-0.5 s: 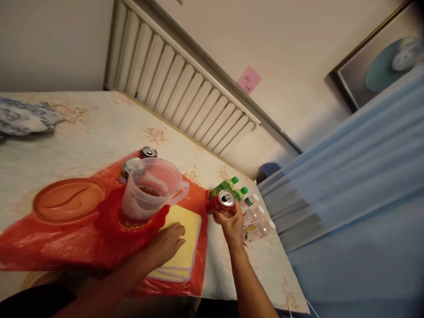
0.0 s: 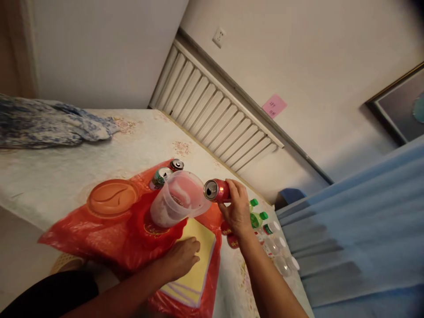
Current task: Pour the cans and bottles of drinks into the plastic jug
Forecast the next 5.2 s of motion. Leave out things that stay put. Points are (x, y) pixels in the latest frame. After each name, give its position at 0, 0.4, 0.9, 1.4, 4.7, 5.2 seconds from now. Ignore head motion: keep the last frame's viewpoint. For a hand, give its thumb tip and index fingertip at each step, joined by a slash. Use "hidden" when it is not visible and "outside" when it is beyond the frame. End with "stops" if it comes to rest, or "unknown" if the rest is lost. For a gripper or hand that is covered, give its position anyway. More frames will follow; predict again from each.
red drink can: (218, 191) (213, 187) (211, 186) (210, 184) (183, 183) (183, 183)
right hand: (222, 198)/(225, 180) (223, 188)/(218, 174) (221, 184)/(214, 172) (221, 182)/(211, 171) (204, 208)/(207, 203) (242, 243)/(250, 241)

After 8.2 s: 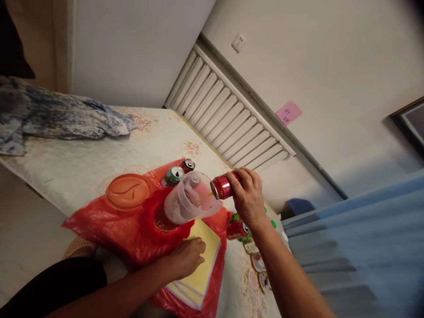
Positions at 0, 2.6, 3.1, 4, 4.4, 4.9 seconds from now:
red drink can: (224, 185) (198, 167) stops
red drink can: (237, 231) (237, 231) (240, 229) (241, 228) (242, 205) (225, 187)

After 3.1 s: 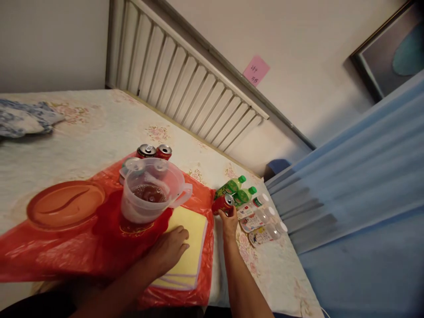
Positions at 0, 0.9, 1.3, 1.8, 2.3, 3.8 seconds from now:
red drink can: (223, 204) (224, 203) (215, 183) (189, 170) (187, 168) (181, 170)
right hand: (220, 209)/(228, 203) (216, 209)/(224, 202) (210, 190)/(217, 174) (198, 173)/(191, 154) (198, 165)/(186, 152) (191, 167)/(175, 158)

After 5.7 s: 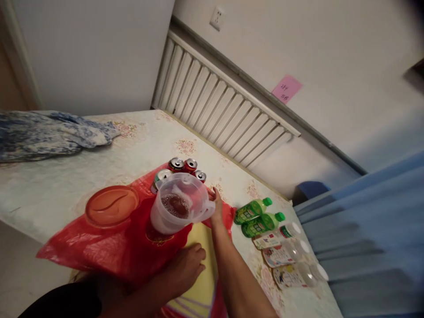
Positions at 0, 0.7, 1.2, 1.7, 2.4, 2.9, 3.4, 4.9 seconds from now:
clear plastic bottle: (297, 276) (297, 276) (297, 276) (303, 276) (265, 304) (259, 314) (255, 291) (239, 180)
white bottle cap: (321, 273) (321, 273) (321, 273) (324, 270) (283, 293) outside (239, 299) (184, 285)
left hand: (200, 265)/(203, 267) (198, 261)/(201, 264) (196, 262)/(200, 262) (196, 262)/(200, 261) (229, 273)/(230, 259) outside/(284, 317) (238, 284)/(231, 281) (191, 284)/(185, 270)
right hand: (204, 192)/(211, 184) (256, 306)/(252, 293) (263, 309)/(259, 294) (300, 278)/(310, 271) (259, 316)/(266, 292) outside/(259, 297) (249, 306)/(255, 278) (232, 186)/(221, 177)

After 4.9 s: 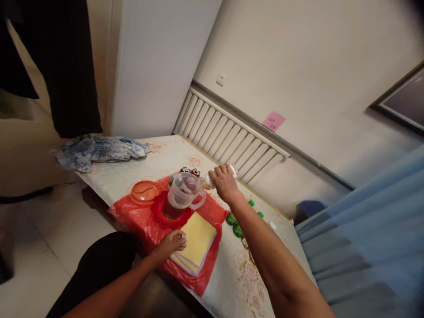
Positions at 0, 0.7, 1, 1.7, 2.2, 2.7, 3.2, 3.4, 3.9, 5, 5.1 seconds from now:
clear plastic bottle: (221, 178) (219, 177) (220, 181) (213, 237) (215, 252) (217, 254) (218, 250) (221, 237) (210, 195) (199, 190) (199, 190)
white bottle cap: (183, 236) (182, 236) (183, 236) (200, 220) (210, 241) (216, 243) (214, 236) (225, 220) (215, 185) (206, 180) (206, 180)
left hand: (187, 240)/(184, 238) (188, 239)/(184, 238) (188, 236)/(184, 237) (201, 224)/(204, 213) (209, 244)/(216, 235) (212, 249)/(222, 232) (214, 243)/(217, 226) (201, 236)/(202, 231) (188, 240)/(191, 241) (189, 239)/(191, 238) (189, 239)/(191, 237)
right hand: (215, 179)/(209, 174) (211, 178)/(206, 175) (216, 182)/(209, 176) (212, 248)/(215, 229) (215, 266)/(219, 243) (215, 269)/(221, 244) (214, 264)/(220, 240) (218, 245)/(224, 226) (207, 199)/(212, 191) (245, 247)/(251, 244) (258, 255)/(265, 255)

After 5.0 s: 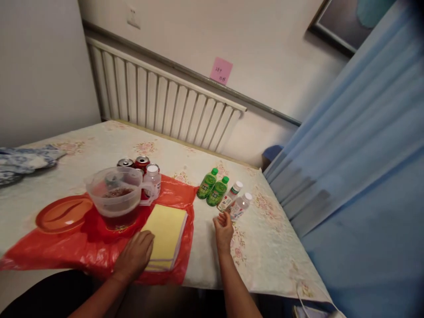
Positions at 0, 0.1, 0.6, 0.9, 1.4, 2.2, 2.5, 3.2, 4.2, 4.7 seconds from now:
clear plastic bottle: (239, 207) (239, 207) (239, 207) (235, 217) (209, 246) (205, 255) (201, 245) (163, 180) (156, 160) (153, 161)
white bottle cap: (248, 197) (248, 197) (248, 197) (243, 207) (212, 237) (200, 256) (177, 247) (139, 249) stops
left hand: (152, 242)/(156, 237) (152, 241)/(155, 237) (152, 240)/(155, 237) (153, 239)/(155, 239) (202, 254)/(210, 229) (200, 254)/(200, 247) (185, 240)/(180, 239) (153, 242)/(150, 245) stops
right hand: (216, 218)/(223, 211) (230, 218)/(237, 215) (235, 207)/(240, 207) (229, 219)/(235, 215) (204, 256)/(212, 237) (199, 265)/(203, 247) (199, 256)/(202, 237) (169, 187)/(162, 172) (142, 166)/(137, 163) (137, 167)/(134, 164)

